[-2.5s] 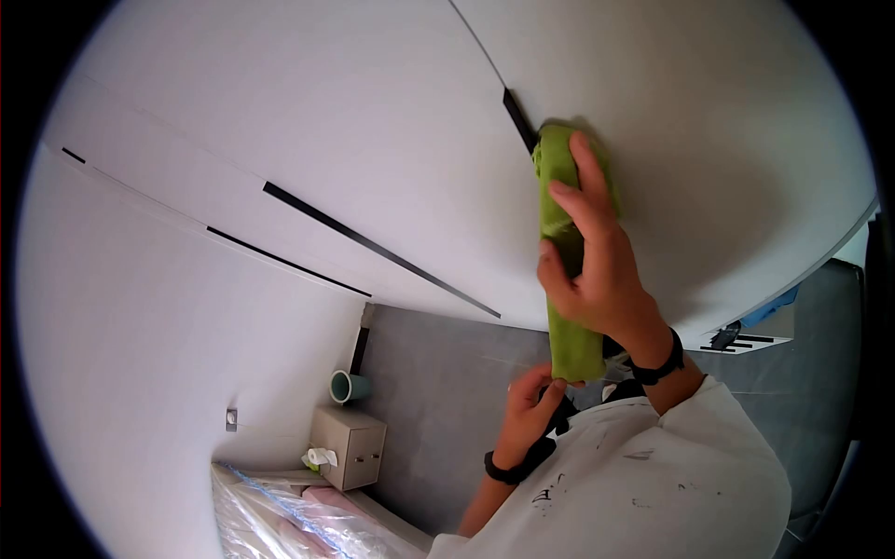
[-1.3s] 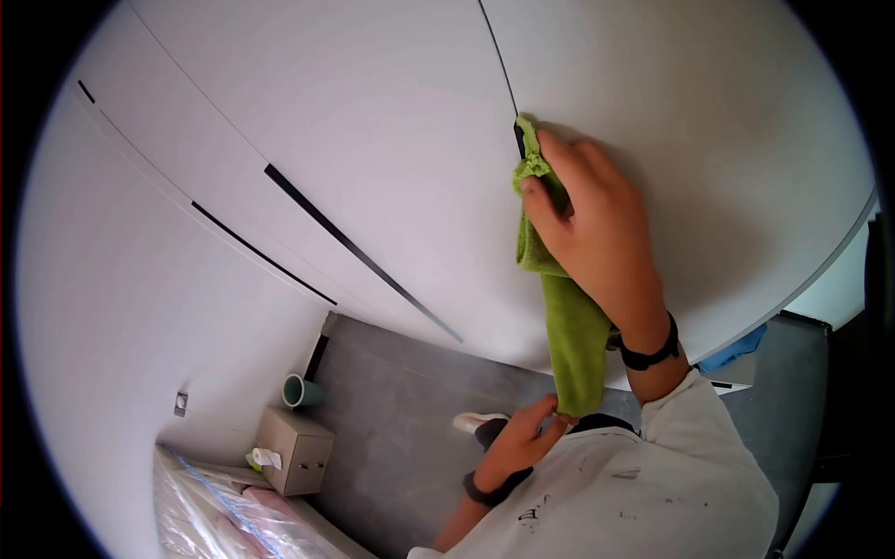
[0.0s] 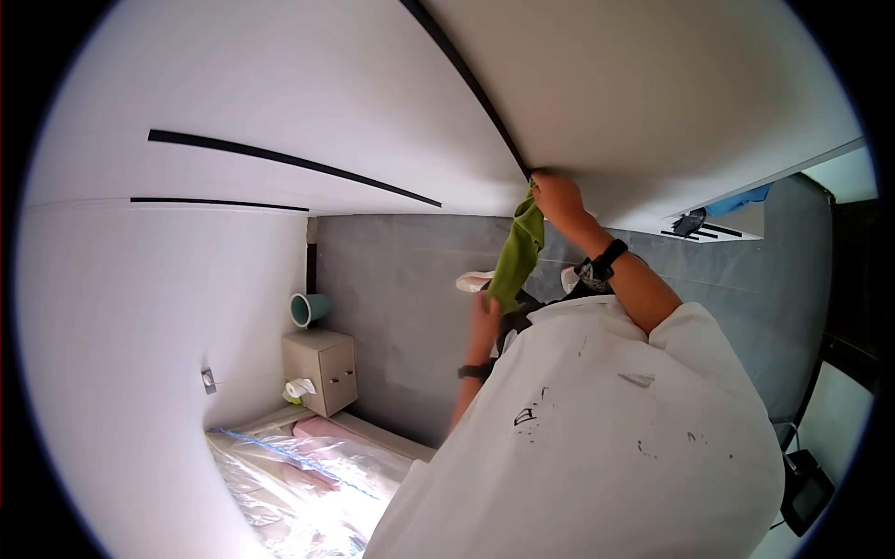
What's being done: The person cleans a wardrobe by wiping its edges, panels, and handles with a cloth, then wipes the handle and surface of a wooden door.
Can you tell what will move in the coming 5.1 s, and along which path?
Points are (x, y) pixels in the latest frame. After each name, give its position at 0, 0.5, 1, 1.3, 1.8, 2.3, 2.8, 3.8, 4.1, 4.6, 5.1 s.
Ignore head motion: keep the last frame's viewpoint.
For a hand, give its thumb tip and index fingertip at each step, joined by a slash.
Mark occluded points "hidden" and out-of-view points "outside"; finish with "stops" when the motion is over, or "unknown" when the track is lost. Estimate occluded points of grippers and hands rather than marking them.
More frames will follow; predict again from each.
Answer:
green cloth: (519, 252) (522, 244) (559, 180) (569, 155) (580, 165) (508, 234) (460, 275) (434, 326) (478, 293) (616, 157) (634, 23)
left hand: (495, 299)/(490, 294) (480, 322)/(470, 304) (501, 255)/(494, 243) (542, 244)/(532, 234) (534, 258)/(538, 246) (418, 290)/(399, 291) (388, 318)/(376, 299) (393, 355)/(382, 335) (382, 341)/(372, 331) (515, 236)/(492, 232) (529, 147)/(513, 154)
right hand: (538, 188)/(536, 185) (548, 181)/(542, 162) (613, 130)/(599, 103) (618, 123)/(605, 71) (620, 104)/(610, 54) (630, 129)/(620, 96) (600, 210)/(569, 199) (518, 295)/(514, 276) (593, 245)/(591, 227) (707, 99)/(713, 47) unknown

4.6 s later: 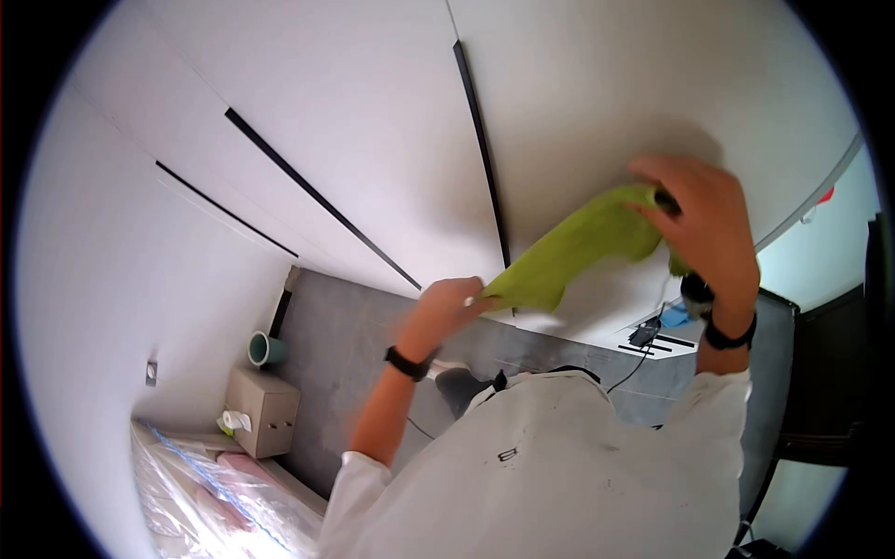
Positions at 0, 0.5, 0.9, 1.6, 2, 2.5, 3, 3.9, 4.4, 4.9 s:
green cloth: (580, 245) (604, 156) (545, 137) (528, 142) (526, 148) (527, 167) (528, 175) (526, 173) stops
left hand: (495, 304)/(476, 299) (521, 236)/(507, 240) (509, 212)/(488, 231) (507, 227)/(495, 231) (509, 234)/(501, 228) (513, 242)/(503, 235) (515, 249)/(507, 241) stops
right hand: (637, 201)/(643, 169) (615, 21)/(633, 7) outside (469, 14)/(464, 4) (475, 20)/(475, 18) (477, 56)/(472, 47) (491, 84)/(466, 58) (479, 72)/(468, 49) (472, 54)/(488, 38) (467, 50)/(484, 33)

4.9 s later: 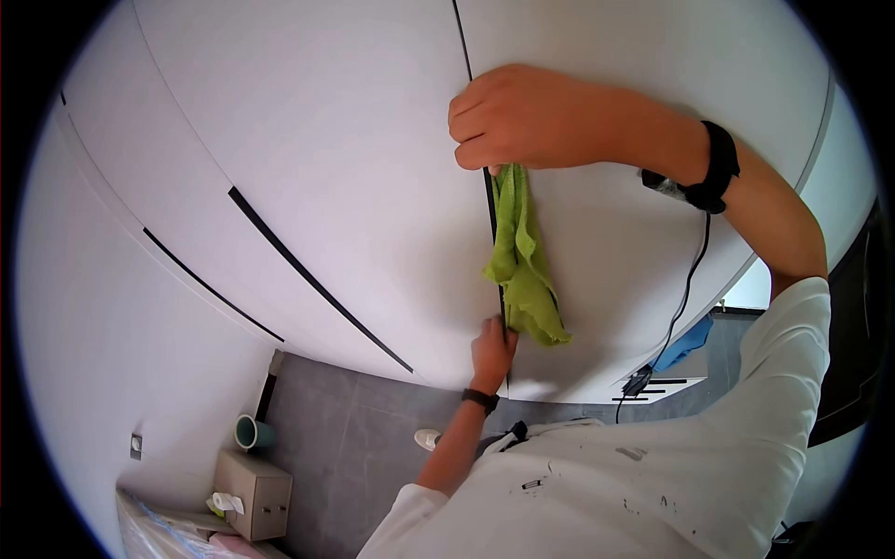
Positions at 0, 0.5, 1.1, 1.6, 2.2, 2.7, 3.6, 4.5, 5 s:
green cloth: (522, 256) (522, 249) (540, 258) (517, 326) (361, 416) (307, 310) (310, 232) (332, 282) (324, 283)
left hand: (510, 332)/(502, 321) (510, 324)/(501, 317) (505, 310)/(495, 284) (502, 359)/(501, 354) (311, 401)/(312, 398) (282, 358)/(278, 356) (338, 300)/(330, 315) (365, 321)/(362, 324) (348, 321)/(360, 325)
right hand: (490, 160)/(508, 147) (488, 140)/(493, 135) (553, 177)/(561, 169) (550, 276)/(551, 272) (429, 421)/(426, 416) (314, 279)/(305, 260) (232, 224)/(230, 188) (265, 238)/(262, 217) (272, 250)/(263, 234)

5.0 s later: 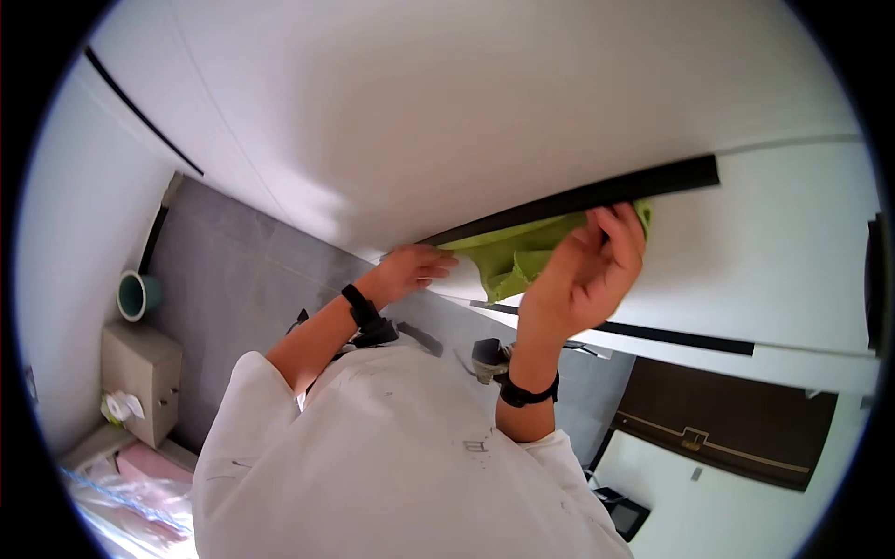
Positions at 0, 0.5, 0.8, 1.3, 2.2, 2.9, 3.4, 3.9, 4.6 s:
green cloth: (524, 252) (553, 255) (566, 261) (602, 266) (625, 303) (696, 283) (725, 258) (684, 263) (667, 277)
left hand: (439, 250)/(449, 257) (445, 247)/(450, 251) (444, 248)/(452, 255) (467, 265)/(478, 243) (572, 299)/(602, 251) (669, 260)/(733, 225) (708, 248)/(749, 199) (653, 246)/(672, 199) (621, 265)/(638, 217)
right hand: (579, 234)/(603, 211) (625, 248)/(635, 223) (656, 268)/(675, 238) (655, 262)/(659, 238) (637, 325)/(674, 333) (676, 336)/(723, 348) (731, 326)/(762, 340) (728, 323)/(760, 332) (695, 324)/(724, 324)

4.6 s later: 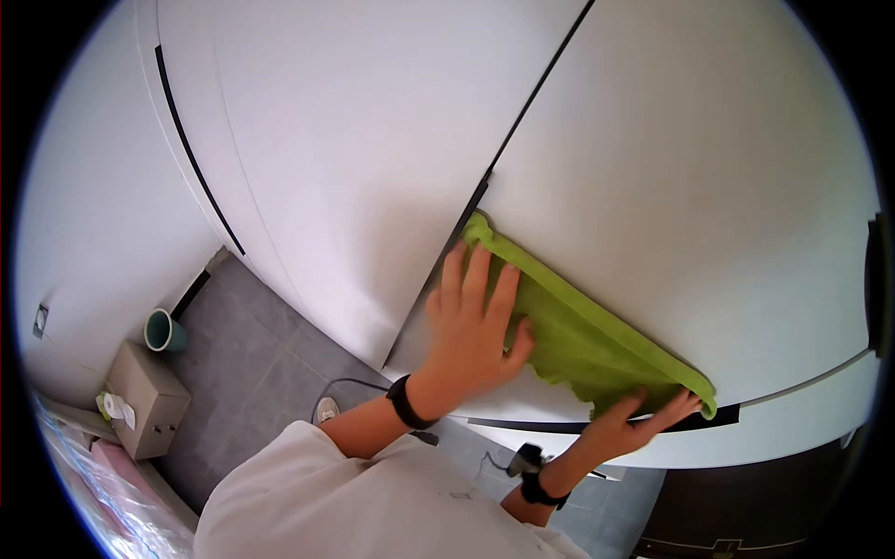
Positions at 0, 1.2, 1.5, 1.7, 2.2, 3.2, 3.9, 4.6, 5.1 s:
green cloth: (580, 333) (595, 271) (575, 250) (612, 204) (652, 295) (717, 481) outside outside outside
left hand: (519, 323)/(503, 261) (468, 346)/(462, 274) (454, 356)/(448, 290) (459, 363)/(454, 302) (504, 381)/(509, 308) (716, 458)/(725, 442) outside outside outside
right hand: (648, 391)/(690, 384) (665, 231)/(774, 220) (609, 184)/(718, 112) (576, 170)/(666, 73) (694, 300)/(724, 283) (709, 507)/(713, 508) outside outside outside

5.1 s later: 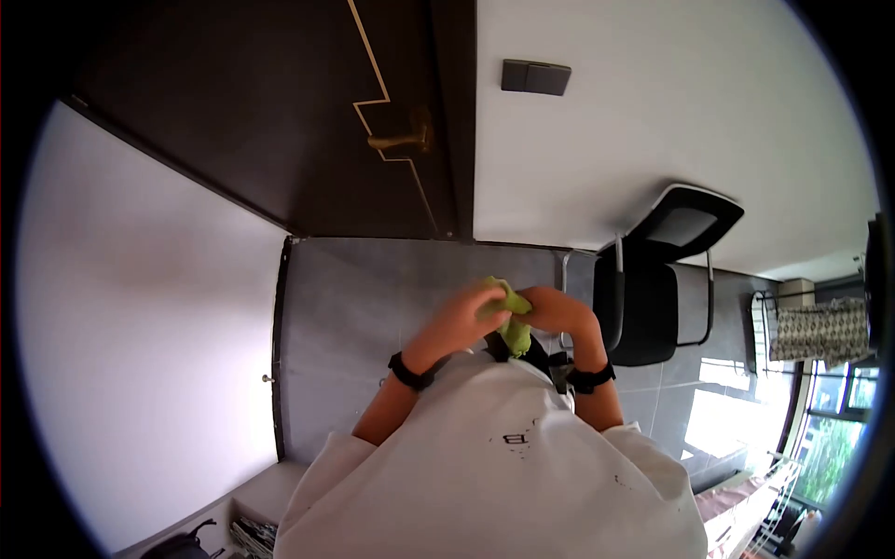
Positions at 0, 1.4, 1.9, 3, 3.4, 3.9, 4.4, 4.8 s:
green cloth: (512, 314) (395, 163) (393, 178) (394, 188) (359, 229) (326, 276) (328, 299) (339, 284)
dark brown wooden door: (280, 105) (306, 85) (279, 80) (225, 142) (175, 300) (213, 392) (236, 314) (270, 283)
left hand: (507, 316)/(505, 292) (408, 157)/(398, 151) (399, 165)/(386, 159) (437, 199)/(399, 192) (398, 229)/(365, 223) (328, 289)/(305, 293) (323, 315)/(320, 327) (331, 301)/(337, 310)
right hand: (516, 317)/(512, 306) (409, 172)/(405, 147) (411, 191)/(403, 167) (391, 191)/(378, 188) (370, 225)/(351, 222) (305, 283)/(301, 288) (318, 311)/(314, 321) (324, 293)/(327, 301)

